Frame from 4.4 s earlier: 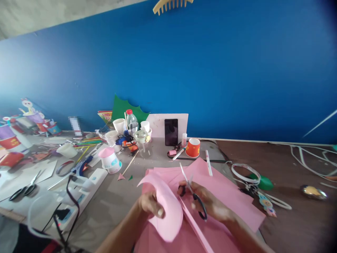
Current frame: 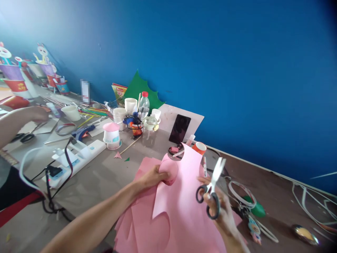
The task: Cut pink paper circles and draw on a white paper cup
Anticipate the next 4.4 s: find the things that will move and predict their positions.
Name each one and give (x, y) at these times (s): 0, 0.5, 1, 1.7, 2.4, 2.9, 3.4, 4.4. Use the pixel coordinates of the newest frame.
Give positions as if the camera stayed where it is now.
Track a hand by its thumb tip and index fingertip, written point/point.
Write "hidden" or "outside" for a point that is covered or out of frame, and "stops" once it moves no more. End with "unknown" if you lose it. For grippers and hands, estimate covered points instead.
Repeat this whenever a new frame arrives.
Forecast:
black-handled scissors: (212, 186) (179, 200) (179, 209) (184, 212) (192, 195) (187, 195) (183, 192) (182, 192)
pink paper sheet with cutouts: (183, 200) (185, 188) (189, 189) (194, 191) (188, 186) (184, 185) stops
left hand: (172, 177)/(171, 179) (167, 172)/(166, 174) (171, 172)/(168, 175) (167, 169)/(162, 176) (164, 170)/(161, 174) (161, 166)/(159, 169) (166, 167)/(163, 169) (165, 160)/(166, 162)
right hand: (203, 194)/(197, 181) (172, 208)/(170, 199) (175, 218)/(174, 213) (182, 223)/(186, 222) (195, 188)/(185, 198) (190, 183)/(181, 200) (189, 186)/(175, 195) (181, 192)/(171, 195)

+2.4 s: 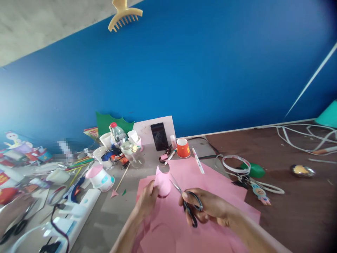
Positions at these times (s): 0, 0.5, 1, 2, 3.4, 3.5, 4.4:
black-handled scissors: (184, 198) (181, 200) (177, 199) stops
pink paper circle: (163, 185) (160, 181) (161, 181) (162, 177) (163, 181) stops
left hand: (159, 185)/(158, 191) (155, 182)/(155, 186) (158, 182)/(159, 184) (153, 176)/(158, 177) (166, 183)/(166, 185) stops
right hand: (181, 191)/(182, 204) (179, 187)/(179, 208) (177, 191)/(174, 205) (172, 201)/(171, 208) (170, 204)/(172, 204) (170, 202)/(173, 205) (171, 204)/(174, 207)

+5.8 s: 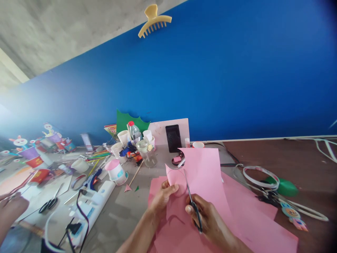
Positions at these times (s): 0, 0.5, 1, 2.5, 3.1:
pink paper sheet with cutouts: (200, 190) (199, 190) (198, 190) (194, 191) (195, 193)
pink paper circle: (177, 183) (177, 183) (177, 183) (173, 187) (175, 189)
left hand: (180, 185)/(180, 185) (179, 185)/(180, 186) (179, 185)/(181, 183) (175, 183)/(175, 187) (178, 186)/(172, 194)
right hand: (185, 206)/(189, 212) (185, 207)/(189, 212) (183, 210)/(192, 214) (184, 218)/(194, 219) (185, 214)/(190, 215)

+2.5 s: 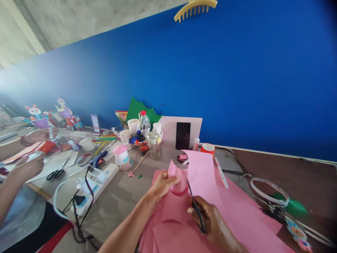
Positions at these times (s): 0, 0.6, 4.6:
black-handled scissors: (192, 200) (194, 202) (204, 191)
pink paper sheet with cutouts: (199, 190) (200, 192) (191, 214)
left hand: (181, 178)/(180, 182) (183, 182)/(175, 188) unknown
right hand: (185, 212)/(195, 215) (188, 209)/(191, 211) (196, 197)/(197, 187)

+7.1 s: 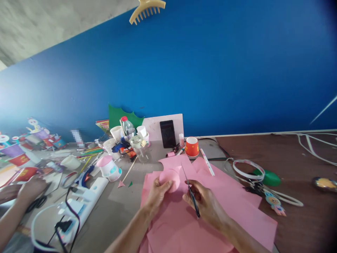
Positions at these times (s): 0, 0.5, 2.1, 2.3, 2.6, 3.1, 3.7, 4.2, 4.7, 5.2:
black-handled scissors: (190, 190) (189, 191) (188, 193) (188, 193) (188, 193) (189, 194) (187, 195) (186, 196) (186, 199) (185, 201)
pink paper circle: (170, 181) hidden (172, 183) (171, 184) (171, 183) (171, 183) (168, 182) (167, 182) (164, 184) (162, 185)
right hand: (184, 195)/(184, 186) (184, 196)/(184, 193) (181, 199)/(188, 202) (182, 200)/(189, 202) (182, 202)/(185, 200) (183, 205)/(185, 202) (181, 205)/(185, 204) (180, 206)/(185, 206) (180, 209)/(185, 209) (179, 212)/(187, 213)

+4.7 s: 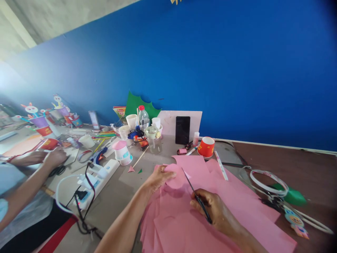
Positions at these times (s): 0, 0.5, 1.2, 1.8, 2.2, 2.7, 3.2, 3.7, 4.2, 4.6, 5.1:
black-handled scissors: (196, 195) (195, 197) (197, 194) (198, 191) (198, 191) (212, 187) (208, 190) (204, 184) (197, 190) stops
pink paper circle: (175, 176) (173, 177) (176, 169) (177, 170) (179, 170) (183, 176) (183, 176) (180, 171) (181, 169) (182, 171) (183, 171)
left hand: (179, 174)/(176, 177) (175, 176)/(176, 177) (177, 165)/(174, 173) (180, 171)/(177, 176) (182, 174)/(180, 175) (186, 179)/(181, 174) (187, 180)/(183, 172) (184, 175)/(181, 175) (186, 175)/(184, 177) (187, 176)/(181, 177) (188, 177)/(185, 180)
right hand: (189, 203)/(193, 204) (188, 206)/(195, 209) (190, 199)/(190, 196) (192, 194)/(192, 194) (192, 195)/(192, 194) (204, 191)/(200, 177) (199, 192)/(195, 180) (198, 188)/(196, 182) (189, 195)/(188, 189) (188, 197)/(188, 190) (187, 195)/(189, 192)

